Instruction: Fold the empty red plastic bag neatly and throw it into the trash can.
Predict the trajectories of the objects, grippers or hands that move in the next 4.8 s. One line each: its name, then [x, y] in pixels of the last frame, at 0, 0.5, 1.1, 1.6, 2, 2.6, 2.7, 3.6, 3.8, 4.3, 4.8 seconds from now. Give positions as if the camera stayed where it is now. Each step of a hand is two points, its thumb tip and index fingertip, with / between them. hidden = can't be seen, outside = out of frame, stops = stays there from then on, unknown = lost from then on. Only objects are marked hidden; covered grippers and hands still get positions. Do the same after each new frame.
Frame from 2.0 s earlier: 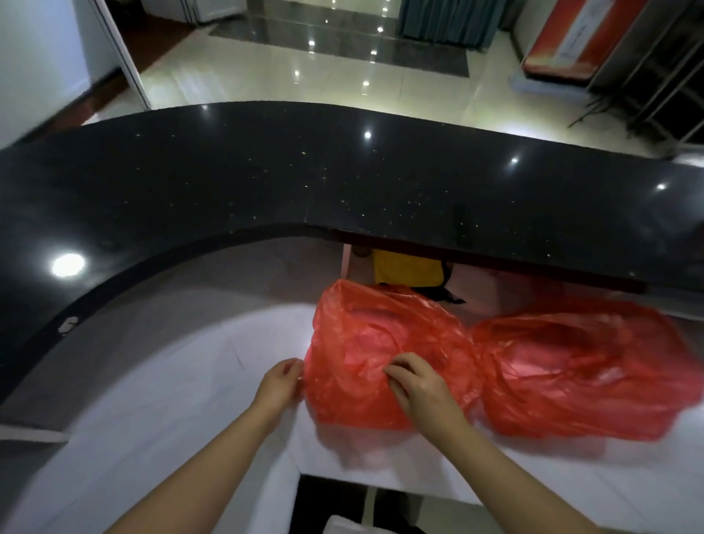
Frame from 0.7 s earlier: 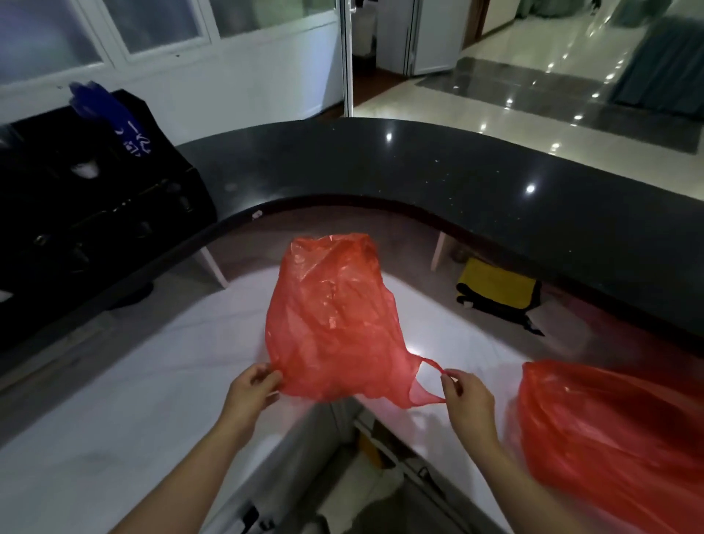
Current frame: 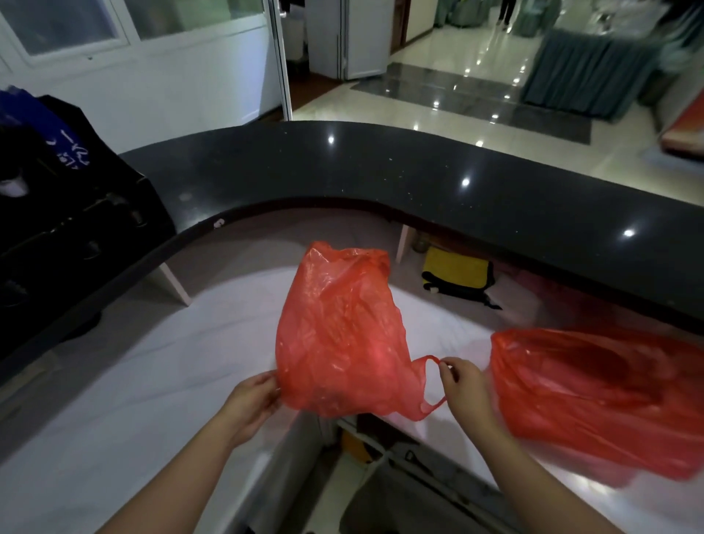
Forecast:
red plastic bag: [343, 336] [318, 331] [271, 346] [277, 340] [268, 342] [267, 342] [266, 343] [278, 342] [271, 337] [251, 350] [260, 349]
left hand: [283, 379]/[290, 374] [221, 370]/[225, 362] [189, 419]/[195, 421] [193, 405]/[196, 404] [164, 416]/[170, 413] [171, 410]/[165, 411] [170, 412]/[161, 413] [187, 401]/[189, 402] [171, 395]/[171, 397] [166, 431]/[159, 432] [169, 426]/[171, 421]
right hand: [445, 365]/[440, 364] [455, 358]/[451, 359] [427, 359]/[422, 353] [429, 367]/[423, 363] [426, 367]/[418, 364] [431, 368]/[424, 368] [430, 365]/[424, 365] [434, 369]/[429, 370] [433, 368]/[426, 367] [410, 375]/[410, 346] [397, 356]/[386, 338]

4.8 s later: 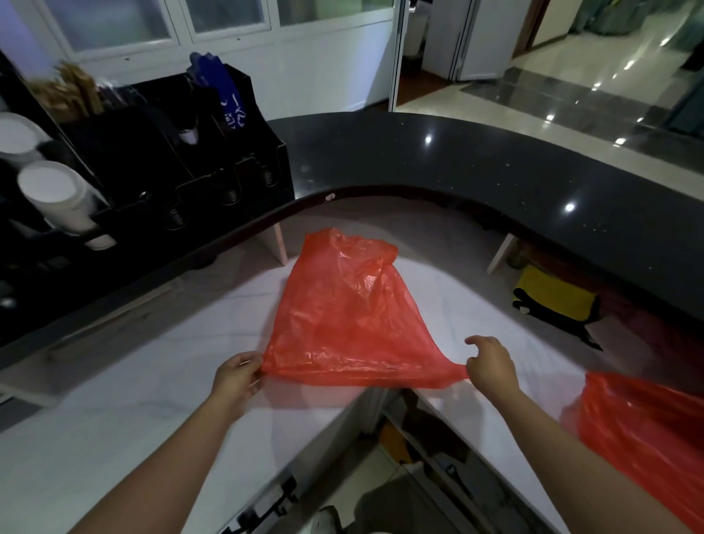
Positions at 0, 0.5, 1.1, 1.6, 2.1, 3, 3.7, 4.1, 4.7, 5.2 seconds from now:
red plastic bag: [347, 318] [353, 324] [336, 332] [331, 332] [356, 338] [362, 323] [354, 328] [353, 330] [369, 344] [368, 346]
left hand: [260, 362]/[262, 358] [270, 378]/[274, 370] [247, 382]/[247, 389] [253, 285]/[261, 282] [397, 254]/[374, 250] [370, 253]/[373, 257] [321, 218]/[320, 230] [277, 267]/[301, 246] [298, 265]/[306, 268] [290, 279]/[294, 278]
right hand: [477, 364]/[468, 342] [486, 383]/[478, 376] [478, 379]/[473, 373] [426, 302]/[423, 313] [411, 280]/[398, 279] [382, 267]/[381, 271] [410, 263]/[407, 251] [423, 263]/[414, 266] [435, 268]/[427, 269] [438, 272]/[435, 275]

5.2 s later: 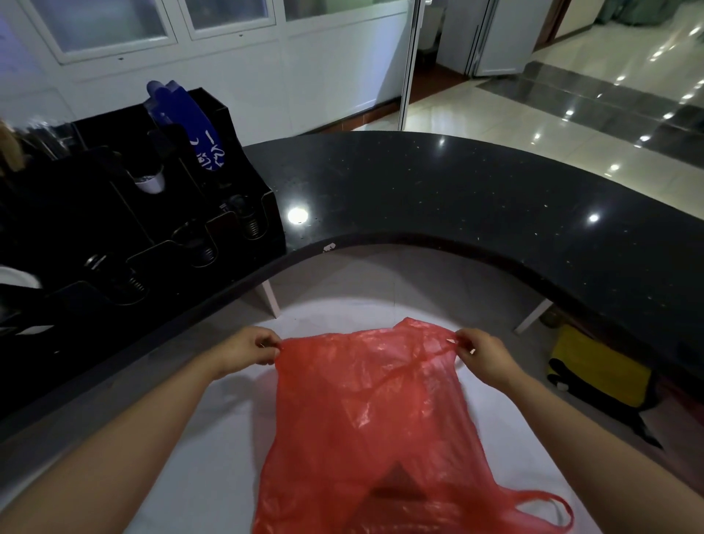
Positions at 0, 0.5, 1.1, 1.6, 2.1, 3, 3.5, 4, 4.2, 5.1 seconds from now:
red plastic bag: [372, 435] [341, 435] [369, 424] [371, 432] [378, 410] [372, 427] [379, 429] [378, 409] [374, 410] [375, 395]
left hand: [277, 355]/[282, 352] [236, 345]/[240, 342] [300, 319]/[301, 317] [312, 355]/[315, 344] [254, 377]/[255, 382] [348, 336]/[342, 320] [344, 362]/[331, 337] [361, 366]/[351, 341] [350, 397]/[341, 370] [348, 432]/[348, 403]
right hand: [459, 345]/[455, 348] [480, 359]/[474, 358] [404, 322]/[405, 316] [345, 309]/[344, 310] [391, 291]/[393, 295] [364, 335]/[366, 317] [401, 353]/[407, 331] [381, 368]/[385, 341] [387, 396]/[391, 368] [405, 432]/[406, 400]

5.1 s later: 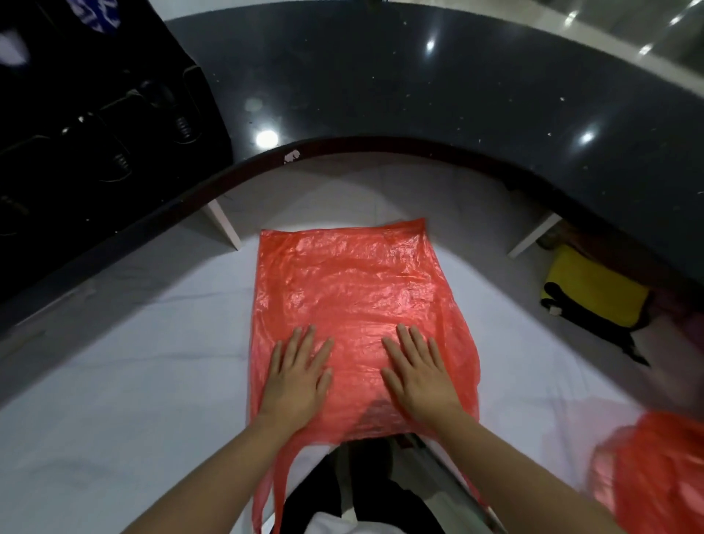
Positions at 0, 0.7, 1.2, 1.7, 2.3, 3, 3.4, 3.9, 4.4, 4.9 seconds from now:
red plastic bag: [355, 328] [352, 318] [342, 321] [347, 323] [343, 324] [345, 327] [344, 324] [352, 322] [357, 316] [359, 317]
left hand: [325, 369]/[325, 339] [405, 343]/[395, 334] [416, 362]/[406, 355] [423, 360]/[418, 361] [415, 372]/[410, 375] [405, 391]/[393, 378] [412, 399]/[408, 389] [420, 430]/[419, 390] [307, 373]/[307, 339] [290, 382]/[293, 349]
right hand: [388, 366]/[389, 333] [483, 331]/[464, 345] [467, 343]/[450, 356] [444, 326]/[420, 342] [446, 334]/[416, 339] [430, 396]/[428, 401] [410, 377]/[414, 386] [423, 371]/[425, 380] [432, 360]/[449, 323] [397, 380]/[413, 346]

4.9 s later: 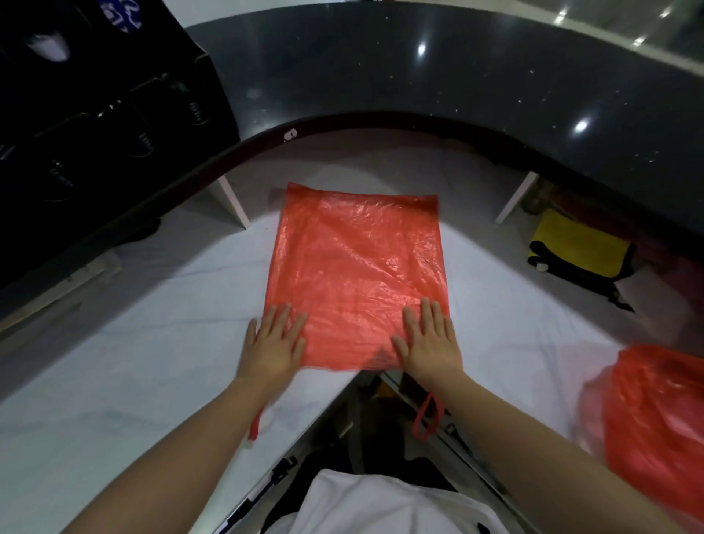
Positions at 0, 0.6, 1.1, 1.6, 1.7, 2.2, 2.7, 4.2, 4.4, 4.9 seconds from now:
red plastic bag: [359, 277] [350, 296] [345, 296] [348, 299] [346, 297] [348, 304] [347, 303] [348, 295] [339, 290] [365, 299]
left hand: [299, 336]/[301, 310] [292, 375]/[290, 352] [325, 273]/[321, 249] [298, 274]/[301, 258] [301, 254]/[307, 245] [298, 243]/[299, 224] [296, 238]/[298, 218] [294, 250]/[286, 255] [307, 247]/[300, 246] [379, 282]/[384, 277]
right hand: [396, 331]/[410, 303] [415, 352]/[422, 320] [360, 275]/[368, 249] [396, 276]/[401, 255] [384, 261]/[388, 240] [371, 233]/[377, 216] [388, 227]/[390, 211] [348, 294]/[357, 268] [330, 293]/[339, 268] [419, 314]/[399, 306]

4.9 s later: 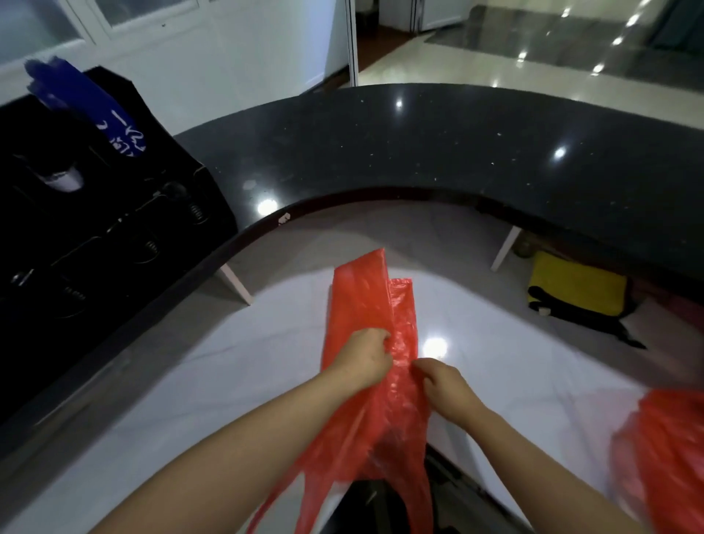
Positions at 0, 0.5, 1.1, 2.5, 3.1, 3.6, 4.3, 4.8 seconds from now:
red plastic bag: [372, 369] [366, 374] [377, 329] [372, 349] [367, 345] stops
left hand: [383, 353]/[388, 345] [430, 416]/[413, 381] [349, 381]/[366, 352] [330, 402]/[336, 371] [398, 326]/[392, 303] [324, 343]/[321, 322] [304, 343]/[300, 320] [364, 332]/[363, 309]
right hand: [428, 378]/[407, 370] [431, 366]/[410, 350] [427, 361]/[412, 345] [409, 326]/[412, 303] [416, 326]/[419, 304] [424, 327]/[419, 303] stops

